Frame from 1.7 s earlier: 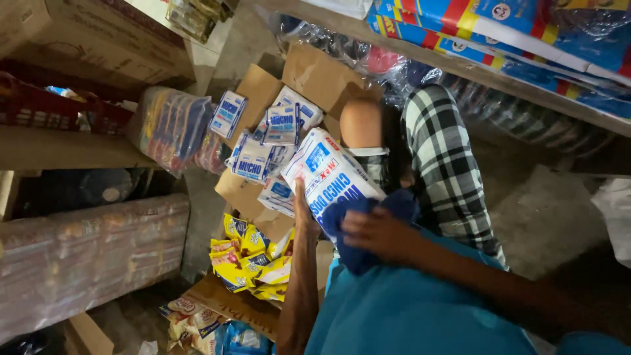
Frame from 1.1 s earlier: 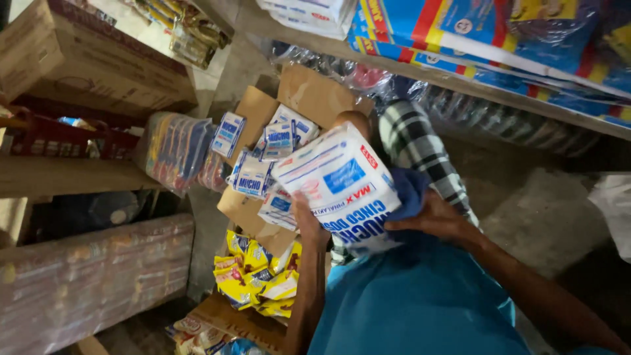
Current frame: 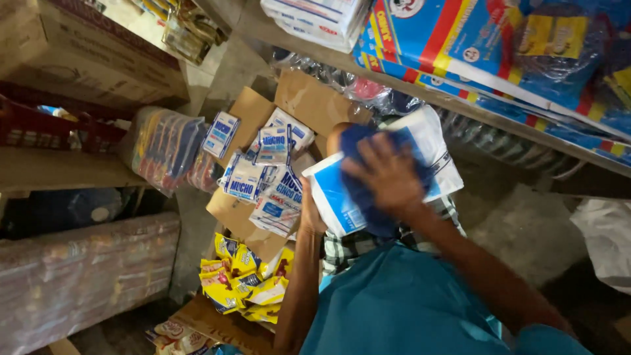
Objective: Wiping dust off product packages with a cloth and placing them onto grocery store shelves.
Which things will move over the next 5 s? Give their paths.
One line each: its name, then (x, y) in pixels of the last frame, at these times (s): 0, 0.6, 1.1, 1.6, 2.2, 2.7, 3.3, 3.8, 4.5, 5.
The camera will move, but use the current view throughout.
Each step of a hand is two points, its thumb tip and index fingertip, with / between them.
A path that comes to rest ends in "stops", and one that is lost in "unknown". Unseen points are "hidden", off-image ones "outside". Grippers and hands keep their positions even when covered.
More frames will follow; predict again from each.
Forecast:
dark blue cloth: (377, 177) (362, 184) (414, 157) (390, 214) (432, 146) (347, 202) (387, 202) (406, 163) (406, 178) (559, 136)
large white and blue Mucho Cinco Dose pack: (385, 172) (391, 174) (368, 183) (382, 174) (362, 168) (376, 178) (395, 181) (387, 201) (389, 215) (439, 175)
left hand: (301, 179)/(335, 169) (324, 194)/(338, 180) (318, 192)/(328, 182) (321, 187)/(336, 180) (317, 186)/(334, 177) (313, 199)/(328, 189) (327, 197)/(355, 190) (334, 214)/(351, 204) (351, 224)/(348, 209) (380, 226)/(367, 189)
right hand: (364, 189)/(345, 162) (348, 202)/(333, 175) (413, 145)/(417, 119) (382, 237)/(359, 224) (416, 182)/(412, 155) (351, 223)/(330, 207) (396, 233)/(365, 205) (405, 156)/(383, 132) (413, 188)/(380, 166) (533, 166)/(539, 129)

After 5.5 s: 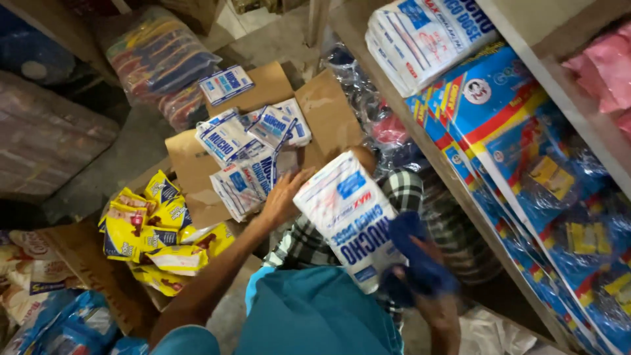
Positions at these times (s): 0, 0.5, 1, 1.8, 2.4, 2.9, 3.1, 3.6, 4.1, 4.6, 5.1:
dark blue cloth: (414, 261) (322, 221) (359, 215) (357, 213) (356, 212) (427, 106) (437, 101) (385, 157) (377, 116) (389, 118) (382, 105)
large white and blue Mucho Cinco Dose pack: (350, 219) (344, 207) (335, 213) (355, 216) (336, 168) (389, 52) (401, 46) (405, 46) (405, 38) (400, 40) (395, 42)
left hand: (311, 196)/(312, 171) (280, 200)/(289, 212) (291, 195)/(293, 207) (372, 214)/(376, 185) (319, 147)/(306, 137) outside/(370, 27) outside/(396, 10) outside outside outside outside
right hand: (390, 264)/(413, 233) (318, 237)/(299, 217) (358, 207)/(354, 178) unknown

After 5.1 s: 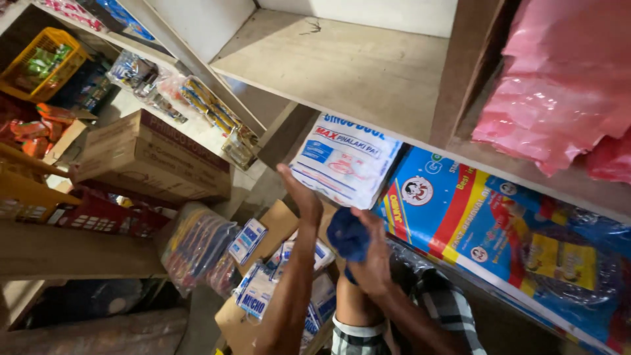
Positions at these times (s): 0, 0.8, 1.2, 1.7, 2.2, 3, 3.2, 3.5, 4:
dark blue cloth: (349, 237) (349, 256) (350, 247) (354, 251) (361, 260) (352, 256) stops
large white and blue Mucho Cinco Dose pack: (345, 160) (358, 148) (356, 155) (353, 153) (341, 157) (360, 157) stops
left hand: (278, 165)/(301, 150) (297, 167)/(314, 158) (293, 169)/(314, 158) (289, 171)/(306, 160) (303, 175)/(285, 163) (302, 176)/(318, 169) (298, 171)/(319, 172) (298, 168)/(319, 164) (302, 168)/(315, 162)
right hand: (340, 245)/(355, 211) (343, 235)/(363, 215) (349, 221)/(357, 212) (350, 228)/(370, 218) (353, 237)/(365, 223) (345, 238)/(379, 218) (356, 236)/(379, 219) (355, 239)/(370, 222) (351, 241)/(356, 230)

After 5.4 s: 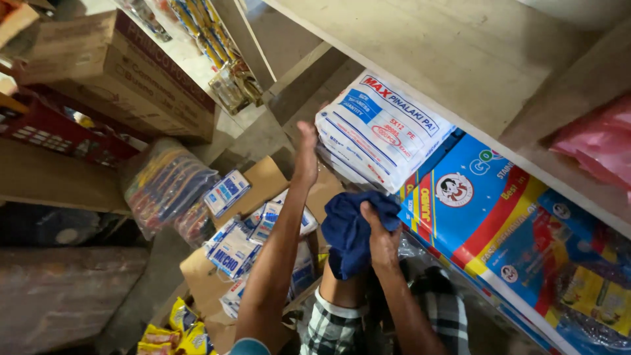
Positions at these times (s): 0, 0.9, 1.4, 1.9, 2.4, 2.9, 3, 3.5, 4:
dark blue cloth: (355, 229) (349, 231) (364, 220) (361, 225) (372, 227) (470, 328) (513, 329) (423, 343) (405, 329)
large white and blue Mucho Cinco Dose pack: (385, 126) (381, 126) (404, 121) (396, 118) (371, 125) stops
large white and blue Mucho Cinco Dose pack: (240, 296) (240, 296) (240, 296) (240, 296) (240, 296) (240, 296) (240, 296) (240, 296) (263, 296)
left hand: (304, 125)/(326, 112) (305, 134)/(324, 122) (331, 120)/(346, 114) (337, 110)/(348, 94) (354, 118)/(353, 97) (246, 278)/(238, 272) (246, 286)/(237, 280) (265, 283)/(244, 270) (300, 279)/(290, 258)
right hand: (366, 207)/(370, 202) (346, 218)/(381, 198) (365, 207)/(399, 188) (361, 212)/(395, 190) (367, 214)/(396, 200) (472, 308)/(448, 302) (518, 311)/(529, 322) (418, 328)/(445, 306) (392, 318)/(413, 301)

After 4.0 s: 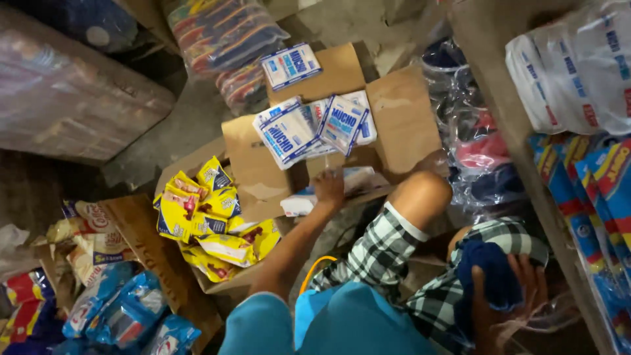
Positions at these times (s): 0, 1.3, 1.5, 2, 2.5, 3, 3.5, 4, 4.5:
dark blue cloth: (488, 281) (497, 273) (477, 249) (518, 311) (508, 276) (375, 288) (474, 219) (454, 213) (409, 270)
large white and blue Mucho Cinco Dose pack: (333, 191) (354, 217) (389, 271) (503, 323) (481, 339) (478, 296) (492, 314) (512, 333) (478, 297)
left hand: (339, 189)/(338, 165) (318, 196)/(324, 162) (325, 211)/(323, 168) (417, 248)/(426, 215) (412, 244)/(411, 230) (384, 215)/(392, 216) (400, 232)/(399, 218) (439, 237)/(416, 197) (413, 208)/(391, 189)
right hand: (477, 267)/(510, 262) (501, 266)/(529, 264) (478, 250)/(500, 252) (510, 301)/(508, 280) (514, 291)/(546, 258) (387, 305)/(377, 281) (468, 226)/(485, 188) (452, 200)/(461, 182) (412, 287)/(401, 271)

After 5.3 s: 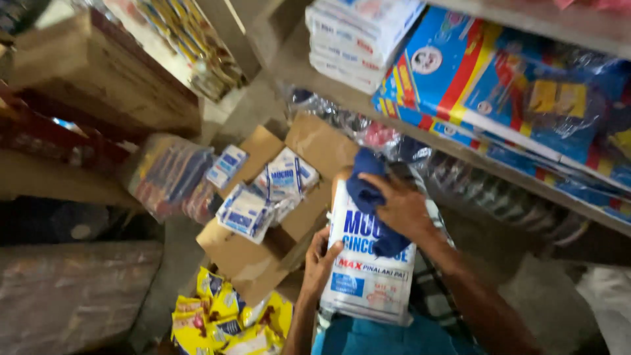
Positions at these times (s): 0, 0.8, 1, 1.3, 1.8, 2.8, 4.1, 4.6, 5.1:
dark blue cloth: (375, 197) (353, 224) (385, 207) (379, 280) (444, 223) (346, 277) (350, 179) (374, 201) (363, 209)
large white and blue Mucho Cinco Dose pack: (373, 248) (378, 257) (373, 258) (380, 255) (392, 244) (396, 202) (359, 207) (345, 227) (329, 229)
left hand: (340, 246)/(337, 232) (329, 242)/(338, 233) (337, 245)/(340, 237) (352, 223)/(345, 221) (384, 227)/(360, 204) (367, 241)/(359, 218) (336, 215)/(298, 187) (328, 230)/(307, 216) (303, 235)/(298, 229)
right hand: (378, 209)/(361, 181) (366, 240)/(343, 218) (394, 226)/(374, 193) (400, 297)/(373, 271) (421, 192)/(425, 172) (370, 292)/(334, 274) (352, 189)/(352, 165) (378, 202)/(385, 181) (355, 215)/(348, 188)

